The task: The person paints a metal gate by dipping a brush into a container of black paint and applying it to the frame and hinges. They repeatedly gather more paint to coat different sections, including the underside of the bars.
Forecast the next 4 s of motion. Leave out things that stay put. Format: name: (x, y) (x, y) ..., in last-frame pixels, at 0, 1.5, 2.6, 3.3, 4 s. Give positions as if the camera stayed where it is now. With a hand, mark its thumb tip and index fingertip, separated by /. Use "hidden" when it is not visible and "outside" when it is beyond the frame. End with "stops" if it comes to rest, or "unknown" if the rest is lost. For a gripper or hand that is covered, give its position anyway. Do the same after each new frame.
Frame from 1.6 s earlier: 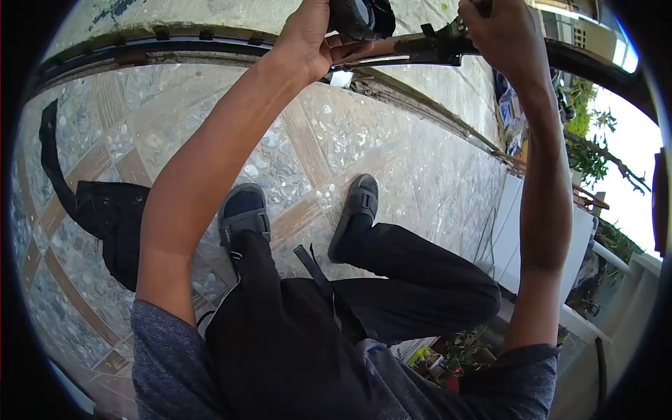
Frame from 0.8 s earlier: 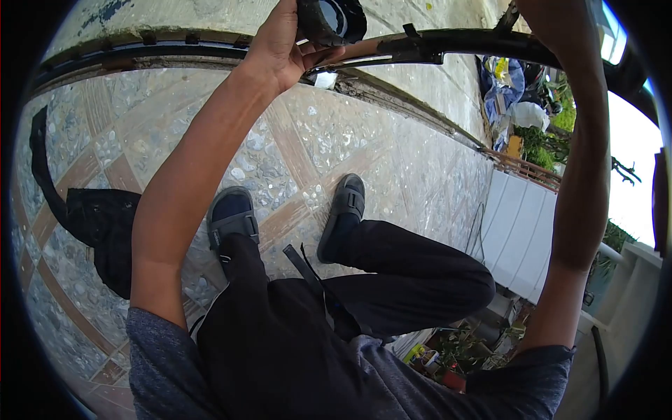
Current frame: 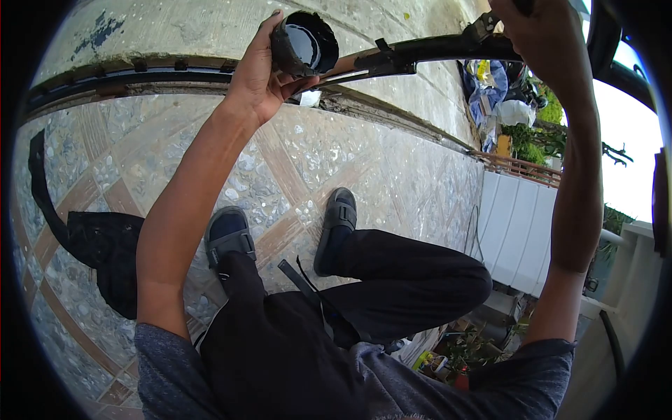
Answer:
small round black paint container: (304, 44) (277, 49) (256, 57) (271, 29) (227, 76)
paintbrush with grey and gold handle: (496, 18) outside (533, 105) (506, 104) (332, 49)
left hand: (284, 15)/(298, 35) (250, 16)/(276, 33) (229, 29)/(254, 43) outside/(291, 21) (193, 43)/(222, 44)
right hand: outside (486, 16)/(486, 21) (550, 89)/(542, 87) (518, 130)/(511, 116) (336, 26)/(340, 28)

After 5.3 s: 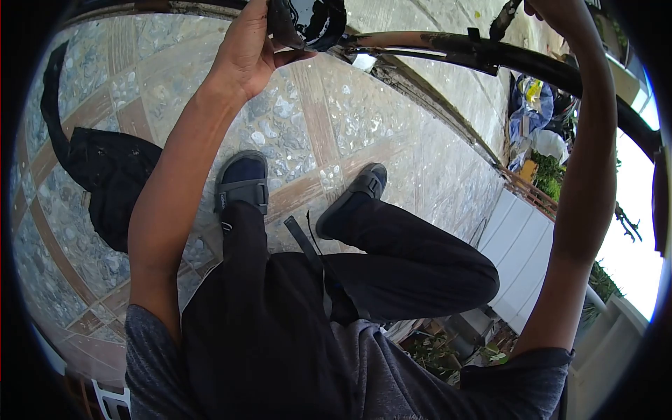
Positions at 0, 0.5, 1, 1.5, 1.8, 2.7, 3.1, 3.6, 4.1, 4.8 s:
small round black paint container: (308, 21) (307, 20) (294, 23) (296, 29) (278, 28) (273, 36) hidden hidden hidden hidden
paintbrush with grey and gold handle: (508, 13) (484, 12) (475, 17) (449, 74) (437, 64) (358, 60) (366, 46) (375, 29) (385, 12) (438, 51)
right hand: outside outside (465, 16)/(462, 9) (450, 89)/(448, 71) (431, 66)/(431, 56) (358, 76)/(353, 69) (363, 27)/(374, 24) (374, 30)/(390, 26) (402, 24)/(407, 23) (432, 59)/(436, 59)

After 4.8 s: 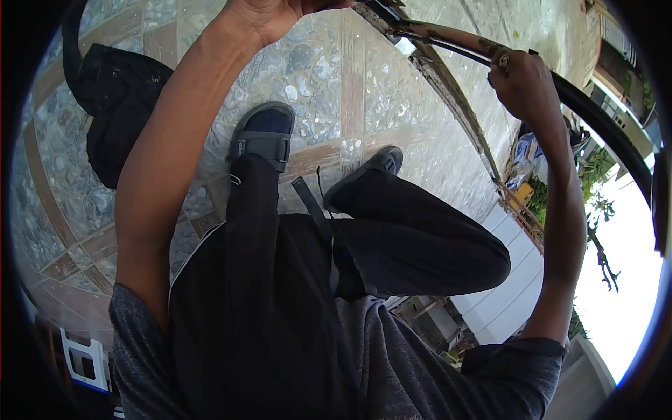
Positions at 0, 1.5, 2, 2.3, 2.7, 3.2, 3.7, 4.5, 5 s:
paintbrush with grey and gold handle: (503, 62) (475, 85) (480, 86) (481, 83) (455, 73) (416, 53) (403, 43) (401, 38) (411, 49)
right hand: (496, 67)/(498, 67) (457, 89)/(462, 87) (463, 96)/(466, 93) (464, 94)/(465, 91) (443, 87)/(448, 83) (405, 66)/(404, 64) (396, 47)/(386, 49) (390, 46)/(387, 43) (401, 53)/(393, 53)

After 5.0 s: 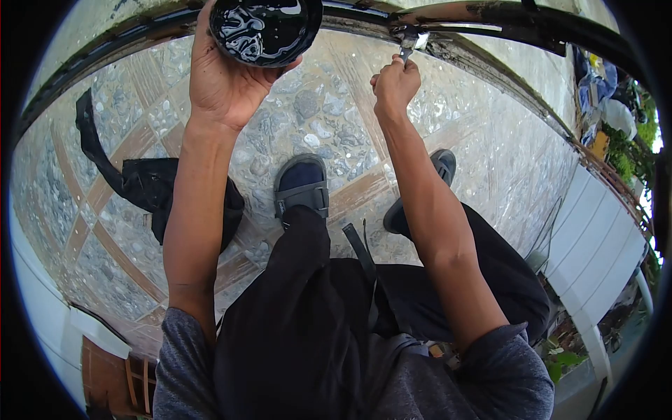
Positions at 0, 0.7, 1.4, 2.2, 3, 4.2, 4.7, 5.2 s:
small round black paint container: (266, 26) (537, 244) (640, 189) hidden hidden hidden hidden hidden
paintbrush with grey and gold handle: (406, 47) (543, 76) (604, 109) hidden hidden hidden hidden hidden
left hand: (205, 7)/outside (557, 257)/(555, 140) (643, 184)/(637, 155) unknown
right hand: (397, 58)/(391, 60) (560, 75)/(556, 72) (610, 108)/(600, 103) unknown

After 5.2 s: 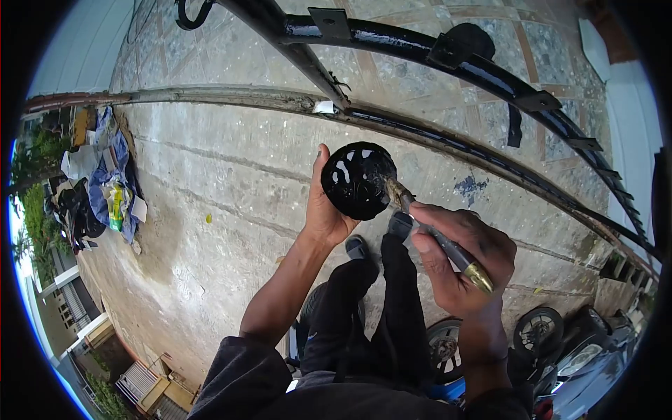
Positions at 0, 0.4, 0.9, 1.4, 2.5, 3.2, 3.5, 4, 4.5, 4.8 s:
small round black paint container: (359, 181) (334, 154) (333, 115) (311, 102) (303, 122) (297, 125) (295, 125) (297, 132) (307, 136) (311, 138)
paintbrush with grey and gold handle: (428, 223) (374, 163) (363, 124) (352, 113) (355, 113) (335, 107) (320, 113) (323, 116) (348, 100) (353, 121)
left hand: (311, 147)/(367, 152) (294, 134)/(338, 130) (302, 106)/(336, 98) (281, 104)/(316, 90) (282, 123)/(309, 110) (278, 127)/(303, 114) (276, 127)/(299, 114) (275, 132)/(302, 120) (289, 136)/(310, 125) (293, 138)/(315, 126)
right hand: (415, 237)/(421, 206) (372, 180)/(372, 154) (369, 144)/(370, 128) (355, 119)/(354, 116) (352, 112)/(347, 107) (338, 114)/(333, 111) (320, 114)/(311, 116) (325, 112)/(314, 116) (344, 101)/(341, 96) (352, 123)/(349, 118)

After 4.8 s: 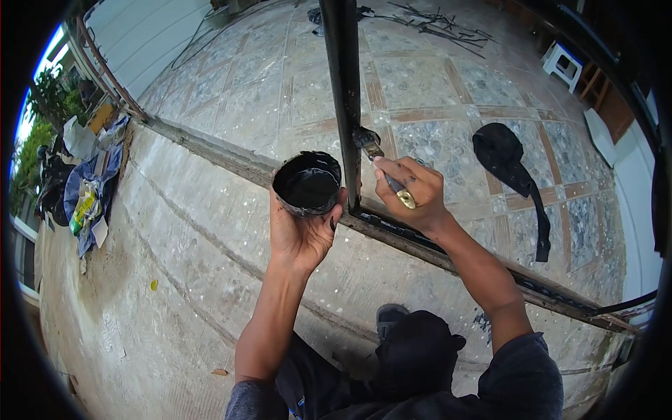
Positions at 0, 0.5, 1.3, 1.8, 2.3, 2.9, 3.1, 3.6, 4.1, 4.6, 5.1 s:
small round black paint container: (307, 184) (325, 196) (340, 185) (340, 162) (298, 219) (297, 225) (298, 228) (290, 230) (289, 238) (288, 250) (302, 237)
paintbrush with grey and gold handle: (383, 166) (388, 92) (400, 189) (395, 135) (392, 113) (391, 96) (379, 90) (355, 97) (314, 33) (381, 141) (372, 188)
left hand: (277, 172)/(319, 165) (291, 183)/(331, 177) (305, 170)/(346, 166) (307, 150)/(349, 147) (270, 208)/(306, 201) (268, 211)/(305, 205) (269, 214)/(306, 208) (261, 215)/(296, 208) (259, 224)/(294, 217) (263, 238)/(295, 233) (276, 224)/(310, 219)
right hand: (381, 171)/(379, 159) (378, 93)/(376, 91) (408, 200)/(398, 184) (406, 155)/(384, 136) (400, 130)/(378, 119) (396, 117)/(375, 100) (398, 120)/(371, 100) (378, 101)/(349, 82) (338, 61)/(325, 46) (381, 169)/(360, 153) (387, 202)/(367, 189)

